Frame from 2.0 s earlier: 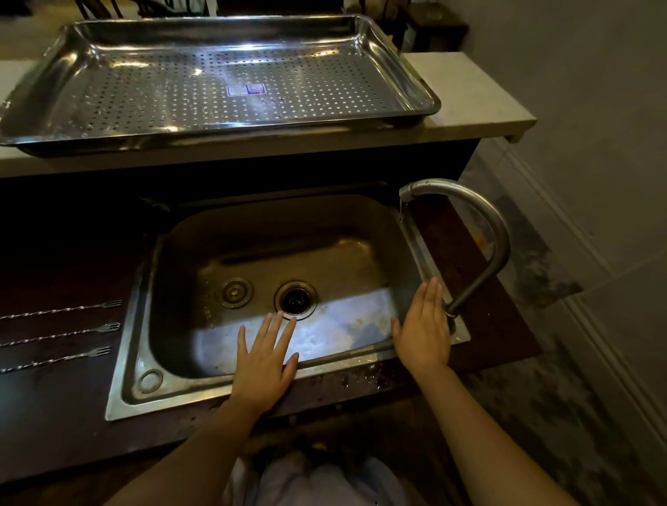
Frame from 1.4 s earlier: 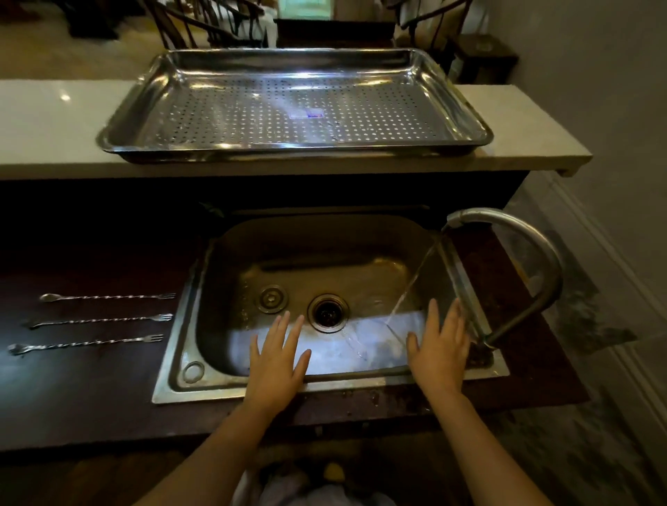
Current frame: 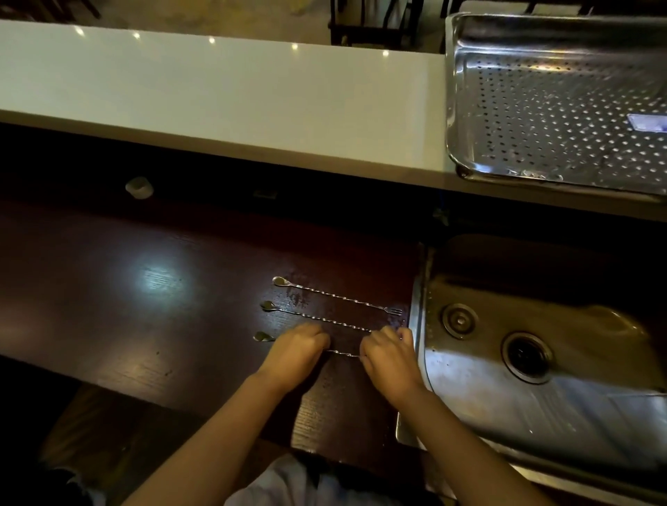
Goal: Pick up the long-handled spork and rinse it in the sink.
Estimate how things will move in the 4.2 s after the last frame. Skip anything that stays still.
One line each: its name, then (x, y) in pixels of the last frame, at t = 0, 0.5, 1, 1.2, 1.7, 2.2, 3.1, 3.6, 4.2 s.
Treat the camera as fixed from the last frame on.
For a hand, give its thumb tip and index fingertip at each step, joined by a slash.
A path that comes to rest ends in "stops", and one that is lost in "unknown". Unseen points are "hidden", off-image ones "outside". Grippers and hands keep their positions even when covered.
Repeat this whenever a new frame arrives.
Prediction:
long twisted metal spork: (329, 351) (337, 359) (398, 361) (511, 366) outside outside outside outside outside
left hand: (321, 349)/(320, 350) (319, 346)/(319, 338) (358, 334)/(363, 331) (424, 328)/(434, 326) (656, 346)/(665, 349) outside outside outside outside
right hand: (365, 347)/(365, 351) (372, 361)/(367, 364) (427, 369)/(425, 371) (522, 370)/(528, 374) outside outside outside outside outside

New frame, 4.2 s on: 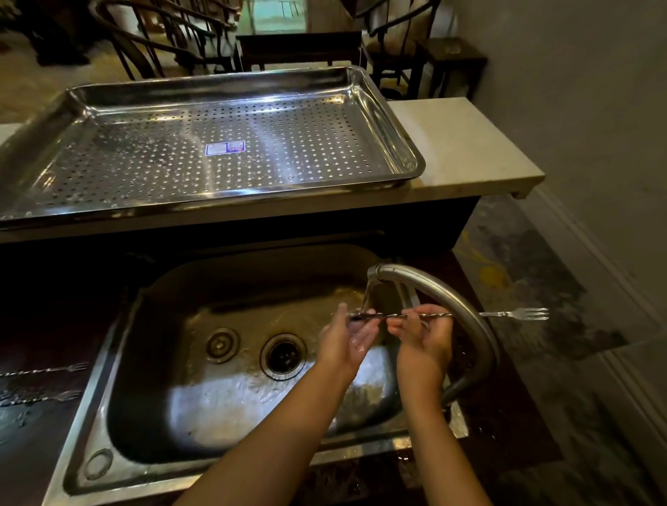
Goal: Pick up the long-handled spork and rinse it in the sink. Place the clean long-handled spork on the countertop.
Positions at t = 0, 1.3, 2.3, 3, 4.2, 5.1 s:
long twisted metal spork: (443, 315) (388, 312) (283, 303) (143, 354) (9, 446) (13, 448)
left hand: (350, 306)/(363, 312) (332, 295)/(333, 289) (214, 298)/(219, 290) (52, 358)/(48, 357) outside outside
right hand: (411, 310)/(406, 310) (344, 297)/(371, 301) (354, 302)/(347, 310) (207, 352)/(201, 350) (51, 443)/(44, 444) (39, 396)/(45, 383)

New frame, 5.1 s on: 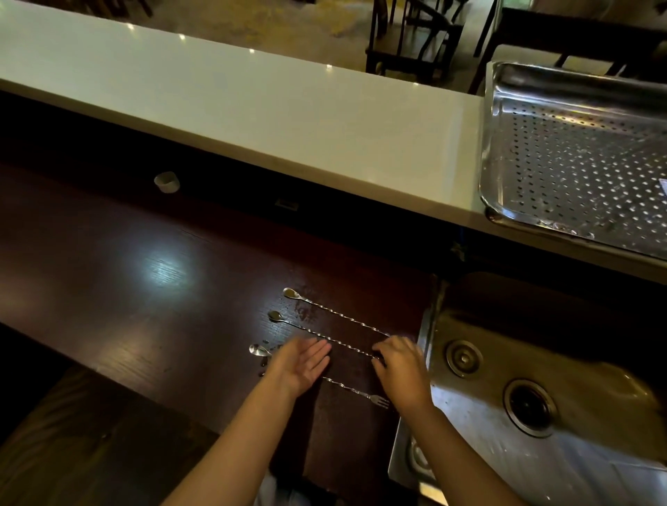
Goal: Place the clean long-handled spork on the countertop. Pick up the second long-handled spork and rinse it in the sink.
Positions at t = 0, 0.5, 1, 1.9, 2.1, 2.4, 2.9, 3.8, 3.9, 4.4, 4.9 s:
long twisted metal spork: (336, 341) (336, 343) (373, 329) outside outside outside outside outside outside outside outside
left hand: (309, 339)/(326, 339) (313, 338)/(325, 338) (361, 320)/(368, 318) (657, 399)/(663, 403) (658, 406)/outside outside outside outside outside outside outside
right hand: (374, 353)/(371, 340) (375, 351)/(370, 350) (427, 358)/(423, 358) outside outside outside outside outside outside outside outside

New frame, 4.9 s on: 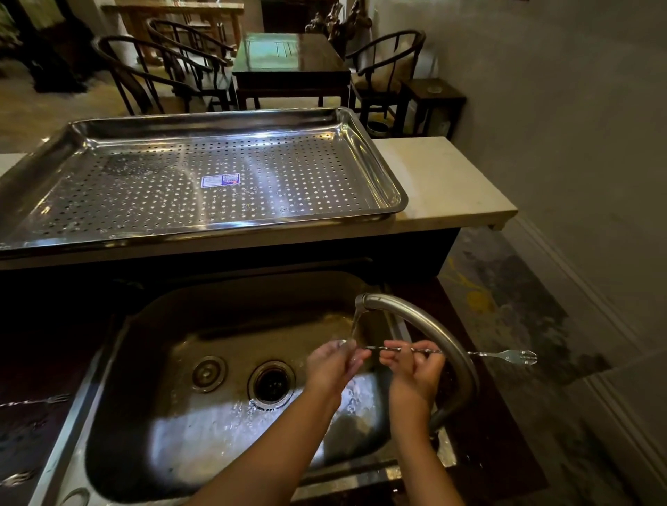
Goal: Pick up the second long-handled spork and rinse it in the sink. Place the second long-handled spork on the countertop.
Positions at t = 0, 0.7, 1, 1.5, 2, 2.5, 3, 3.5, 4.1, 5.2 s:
long twisted metal spork: (432, 352) (422, 362) (413, 357) (359, 338) (324, 335) (277, 339) (261, 353) (76, 378) outside outside
left hand: (353, 341)/(354, 344) (352, 332)/(358, 327) (327, 323)/(347, 326) (314, 323)/(324, 319) (267, 317)/(287, 320) (216, 331)/(237, 333) (193, 350)/(212, 347) (22, 375)/(25, 374) outside outside
right hand: (405, 343)/(397, 348) (407, 350)/(399, 350) (396, 348)/(393, 342) (325, 326)/(347, 327) (338, 332)/(349, 331) (340, 341)/(344, 338) (325, 343)/(324, 351) (153, 376)/(149, 380) (5, 437)/outside (26, 424)/(30, 419)

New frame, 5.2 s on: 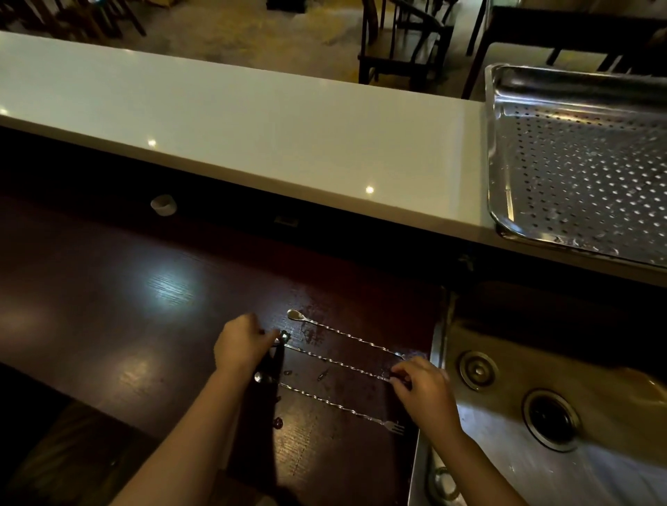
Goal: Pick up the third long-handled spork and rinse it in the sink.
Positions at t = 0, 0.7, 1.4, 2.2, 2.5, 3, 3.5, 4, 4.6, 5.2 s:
long twisted metal spork: (352, 337) (355, 339) (410, 334) outside outside outside outside outside outside outside
left hand: (278, 329)/(258, 340) (312, 316)/(332, 329) (379, 312)/(386, 311) outside outside outside outside outside outside outside
right hand: (393, 375)/(391, 369) (388, 345)/(384, 343) (450, 359)/(447, 360) outside outside outside outside outside outside outside

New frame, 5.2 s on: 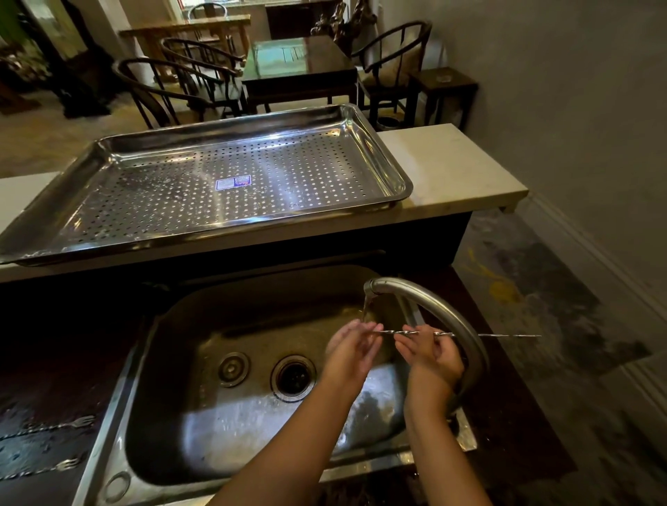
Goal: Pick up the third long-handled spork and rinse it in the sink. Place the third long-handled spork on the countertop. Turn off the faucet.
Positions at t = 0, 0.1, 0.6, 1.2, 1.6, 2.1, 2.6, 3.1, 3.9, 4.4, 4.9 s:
long twisted metal spork: (446, 334) (446, 334) (442, 340) (328, 317) (330, 321) (311, 325) (291, 326) (186, 351) (25, 395) (35, 400) (37, 398)
left hand: (363, 325)/(367, 322) (364, 324)/(369, 323) (354, 310)/(367, 310) (278, 310)/(294, 308) (296, 313)/(293, 310) (277, 318)/(287, 315) (253, 319)/(268, 319) (149, 351)/(149, 349) outside outside outside
right hand: (422, 325)/(413, 326) (425, 323)/(416, 325) (427, 327)/(413, 327) (345, 312)/(336, 315) (358, 317)/(388, 309) (371, 320)/(371, 312) (360, 312)/(348, 321) (253, 335)/(247, 341) (98, 382)/(84, 385) (99, 381)/(99, 384) (102, 383)/(108, 376)

